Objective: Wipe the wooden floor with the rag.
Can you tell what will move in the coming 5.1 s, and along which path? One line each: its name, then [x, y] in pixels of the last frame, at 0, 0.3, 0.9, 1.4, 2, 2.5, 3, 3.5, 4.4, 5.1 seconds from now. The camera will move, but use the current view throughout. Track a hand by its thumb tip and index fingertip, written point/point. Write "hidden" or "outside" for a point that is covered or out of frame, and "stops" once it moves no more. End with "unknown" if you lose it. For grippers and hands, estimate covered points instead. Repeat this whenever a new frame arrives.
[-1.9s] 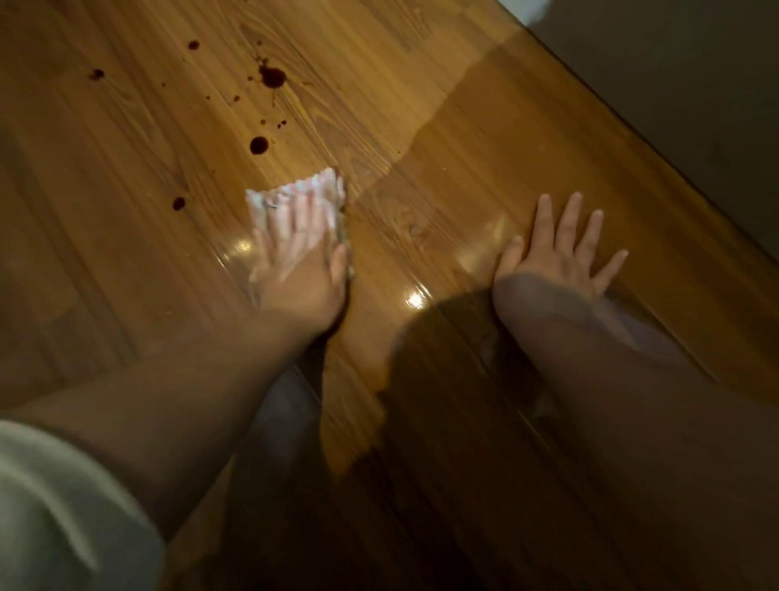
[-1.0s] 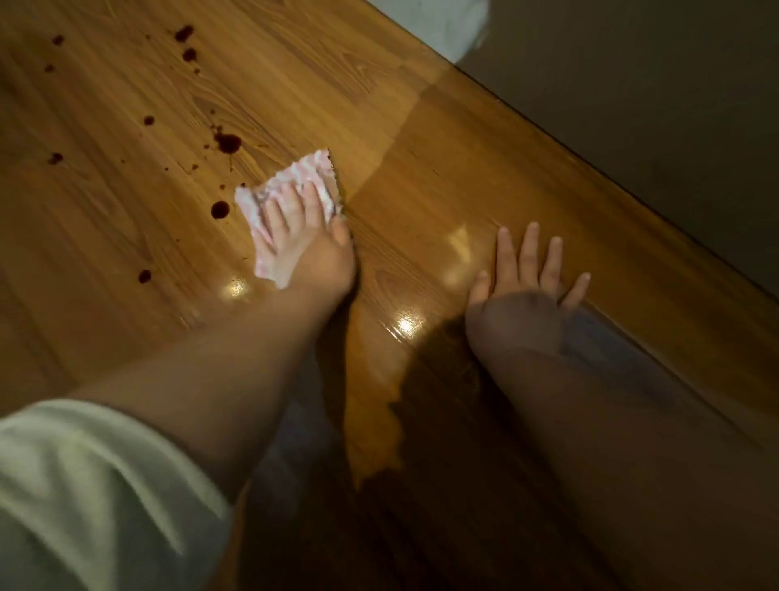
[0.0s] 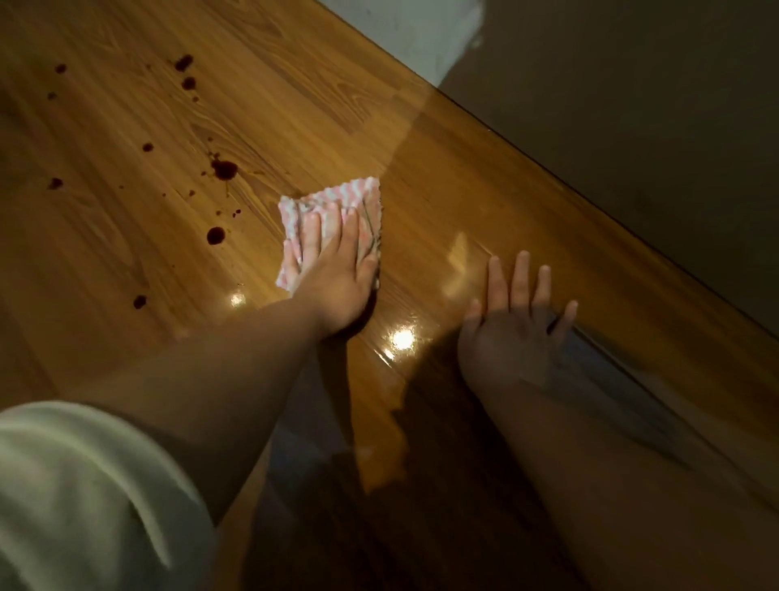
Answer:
pink and white striped rag: [331, 232] [344, 224] [373, 106] [360, 130] [445, 304] [398, 278] [321, 415] [180, 494] [357, 586] [147, 587]
left hand: [373, 249]/[350, 205] [374, 255]/[368, 203] [406, 105]/[401, 82] [388, 132]/[374, 102] [447, 373]/[466, 375] [429, 273]/[405, 240] [384, 425]/[362, 385] [242, 468]/[189, 457] outside/[395, 583] outside/[119, 581]
right hand: [477, 302]/[499, 256] [467, 211]/[476, 160] [471, 222]/[485, 168] [472, 216]/[482, 168] [475, 214]/[484, 162] [481, 220]/[483, 163] [463, 215]/[476, 168] [468, 207]/[481, 166] [320, 396]/[307, 349] [154, 546]/[98, 527]

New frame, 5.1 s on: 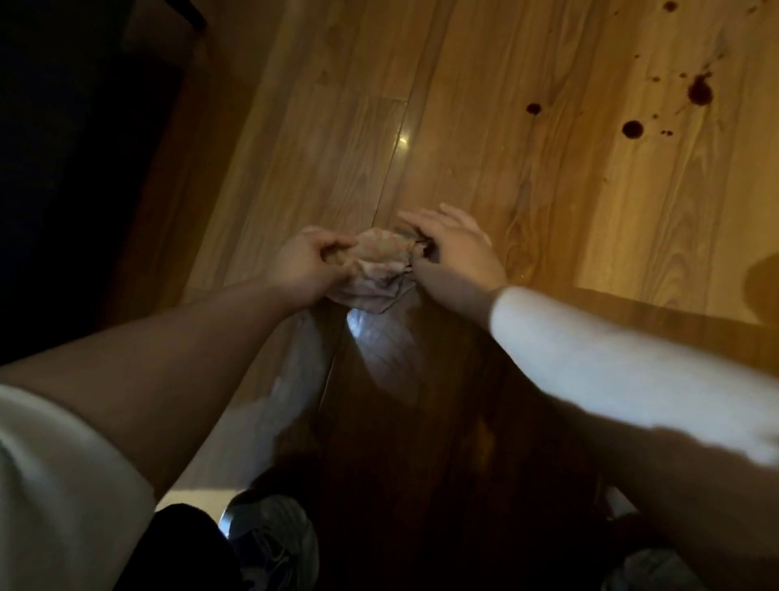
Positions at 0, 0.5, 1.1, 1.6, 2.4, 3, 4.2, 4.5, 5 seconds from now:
pink and white striped rag: [372, 268] [389, 282] [395, 346] [313, 397] [342, 298] [309, 308] [229, 340] [293, 337] [301, 284]
left hand: [351, 267]/[353, 243] [371, 246]/[378, 256] [293, 311]/[299, 240] [273, 314]/[297, 243] [214, 322]/[211, 282] [344, 340]/[349, 298] [260, 368]/[238, 329] [324, 378]/[323, 341] [334, 322]/[311, 278]
right hand: [412, 258]/[397, 209] [388, 264]/[385, 238] [389, 367]/[368, 355] [317, 417]/[281, 389] [322, 321]/[322, 272] [379, 322]/[393, 235] [422, 316]/[435, 227] [368, 255]/[368, 213] [429, 227]/[429, 189]

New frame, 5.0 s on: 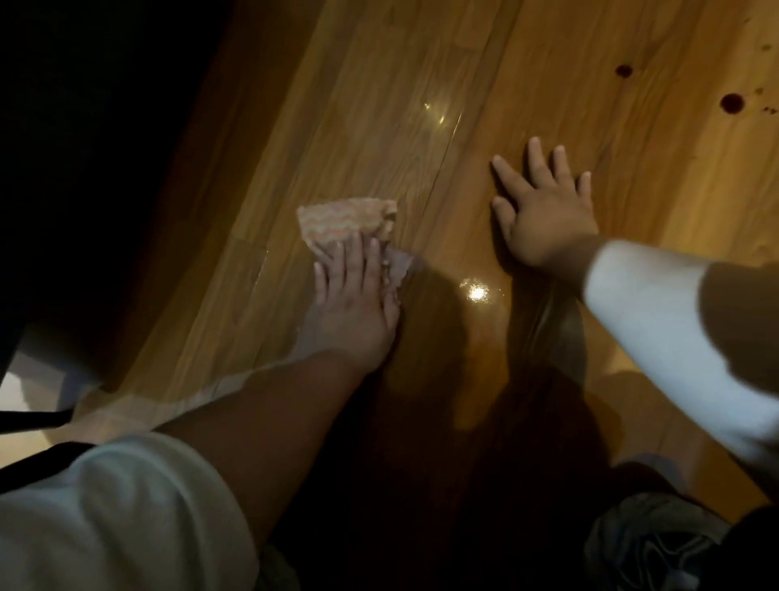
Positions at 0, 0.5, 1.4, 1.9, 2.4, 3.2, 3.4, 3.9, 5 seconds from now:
pink and white striped rag: [353, 244] [162, 292] [246, 144] [254, 96] [283, 89] [326, 27] [390, 60] [414, 106] [493, 89]
left hand: [384, 287]/[363, 239] [201, 277]/[166, 291] [269, 163]/[254, 130] [277, 102]/[264, 71] [300, 115]/[294, 75] [344, 42]/[340, 18] [382, 86]/[404, 54] [409, 87]/[431, 65] [330, 64]/[321, 17]
right hand: [496, 194]/[499, 152] [409, 186]/[407, 141] [433, 121]/[464, 83] [437, 122]/[470, 86] [451, 122]/[469, 86] [450, 121]/[466, 86] [449, 121]/[467, 85] [451, 129]/[475, 84] [462, 113]/[492, 44]

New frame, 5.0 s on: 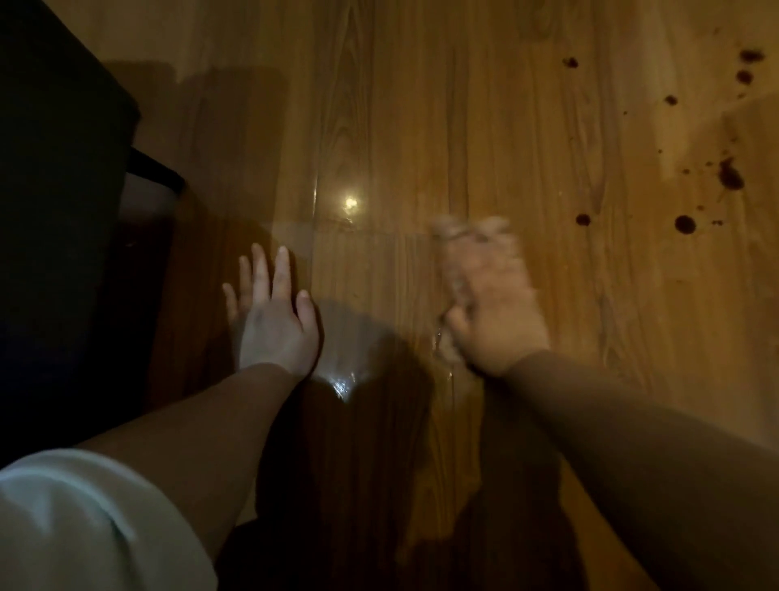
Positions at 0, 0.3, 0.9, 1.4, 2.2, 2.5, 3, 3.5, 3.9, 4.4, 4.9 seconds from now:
pink and white striped rag: [478, 274] [387, 232] [271, 195] [299, 114] [432, 191] [440, 281] [537, 293] [525, 304] [565, 284] [608, 253] [640, 197]
left hand: [300, 289]/[277, 246] [298, 289]/[263, 249] [300, 286]/[271, 250] [300, 284]/[269, 247] [300, 284]/[268, 247] [331, 342]/[309, 291] [416, 356]/[404, 293] [403, 325]/[398, 258] [501, 230]/[491, 189] [523, 270]/[493, 191] [519, 269]/[494, 188]
right hand: [453, 301]/[461, 234] [369, 265]/[348, 218] [268, 204]/[258, 188] [282, 137]/[275, 118] [414, 219]/[400, 173] [446, 323]/[406, 280] [525, 338]/[496, 285] [531, 359]/[495, 314] [566, 330]/[537, 284] [596, 288]/[578, 234] [614, 222]/[584, 219]

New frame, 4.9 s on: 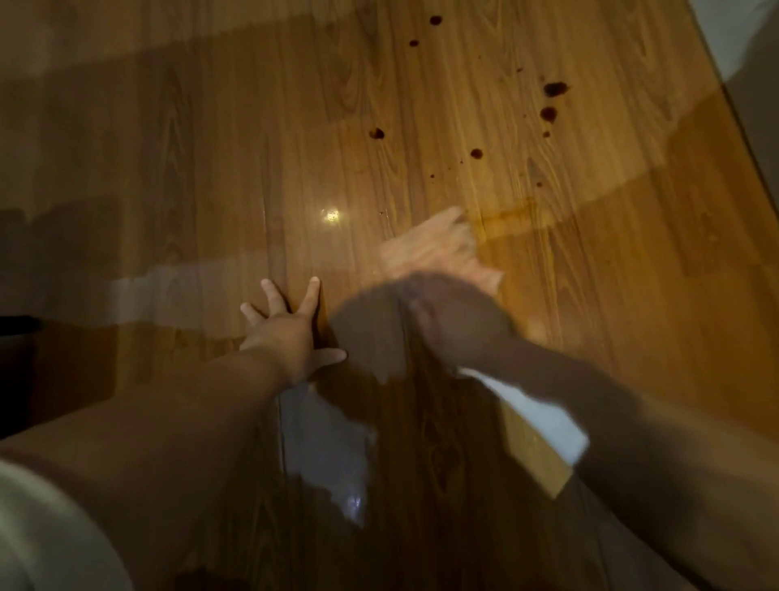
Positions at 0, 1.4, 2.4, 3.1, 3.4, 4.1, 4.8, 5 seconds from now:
pink and white striped rag: [441, 266] [413, 219] [287, 259] [290, 189] [247, 235] [427, 223] [521, 249] [465, 151]
left hand: [345, 351]/[313, 275] [302, 367]/[260, 289] [272, 361]/[204, 292] [253, 373]/[202, 287] [257, 373]/[208, 287] [444, 246]/[442, 225] [515, 273]/[538, 243] [481, 166]/[481, 125]
right hand: [413, 298]/[400, 291] [398, 237]/[386, 201] [278, 281]/[249, 266] [267, 212]/[256, 179] [245, 260]/[216, 233] [484, 271]/[472, 220] [648, 281]/[684, 251] [653, 279]/[689, 250]

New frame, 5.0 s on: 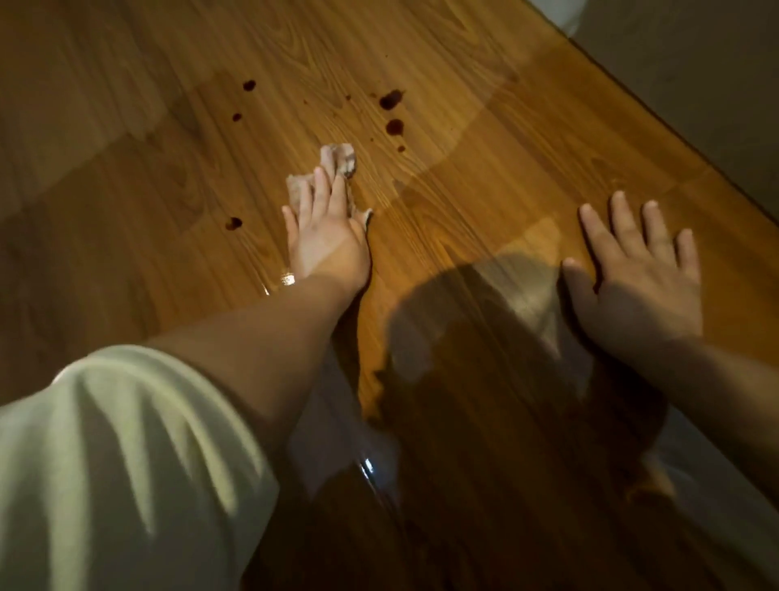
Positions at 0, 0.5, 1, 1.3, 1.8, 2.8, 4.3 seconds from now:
pink and white striped rag: [326, 201] [351, 201] [418, 222] [507, 331] [493, 364] [710, 285] [608, 278]
left hand: [347, 210]/[330, 169] [366, 215]/[362, 168] [436, 249]/[452, 195] [528, 342]/[557, 293] [406, 246]/[407, 206] stops
right hand: [570, 252]/[594, 202] [592, 248]/[612, 202] [598, 254]/[608, 209] [599, 252]/[607, 209] [570, 240]/[592, 198] [628, 263]/[692, 223] [568, 312]/[581, 251]

